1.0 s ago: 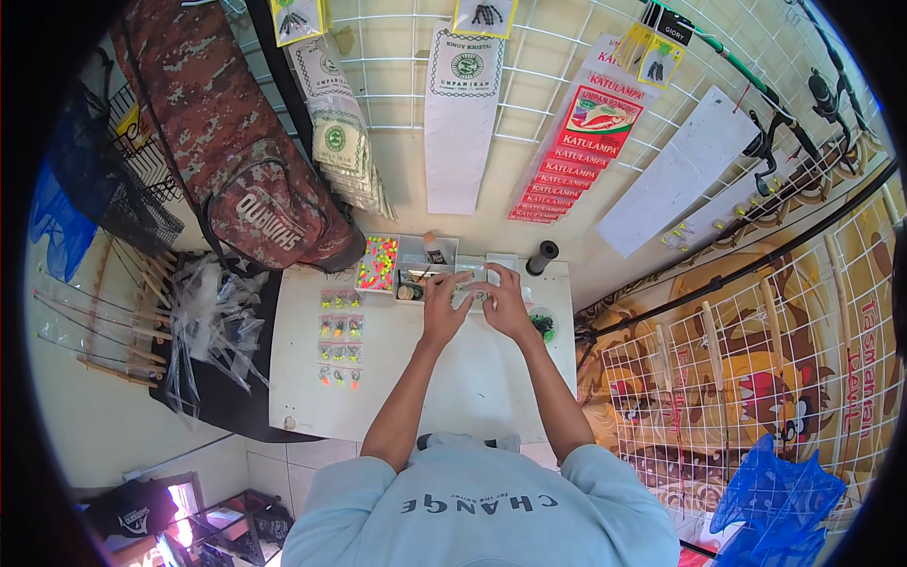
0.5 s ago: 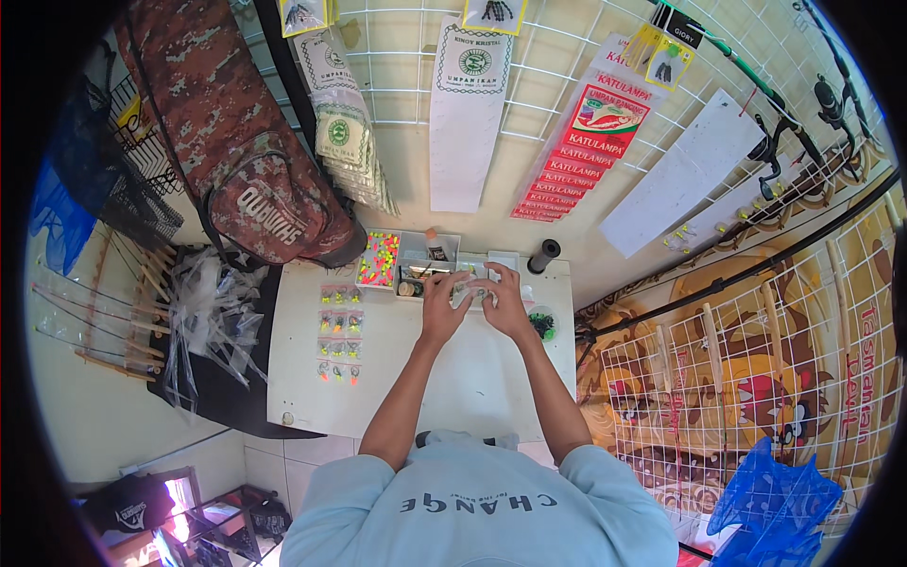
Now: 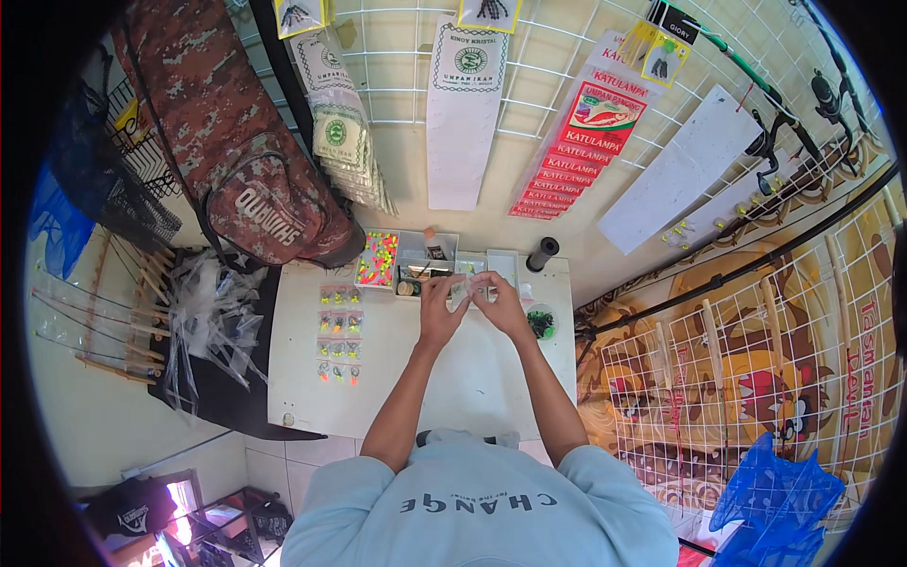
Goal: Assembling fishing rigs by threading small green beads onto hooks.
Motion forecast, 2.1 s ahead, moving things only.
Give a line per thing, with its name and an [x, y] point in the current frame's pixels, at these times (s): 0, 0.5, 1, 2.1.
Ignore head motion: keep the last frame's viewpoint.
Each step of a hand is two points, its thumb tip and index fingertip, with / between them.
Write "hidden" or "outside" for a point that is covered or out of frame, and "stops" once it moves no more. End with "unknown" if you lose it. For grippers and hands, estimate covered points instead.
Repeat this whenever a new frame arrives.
small clear plastic bag: [469, 286] [462, 300] [462, 317] [464, 415]
left hand: [469, 300]/[464, 278] [457, 307]/[456, 294] [458, 318]/[455, 314] [457, 412]/[455, 409]
right hand: [475, 293]/[475, 282] [474, 305]/[470, 294] [470, 318]/[471, 315] [471, 416]/[476, 411]

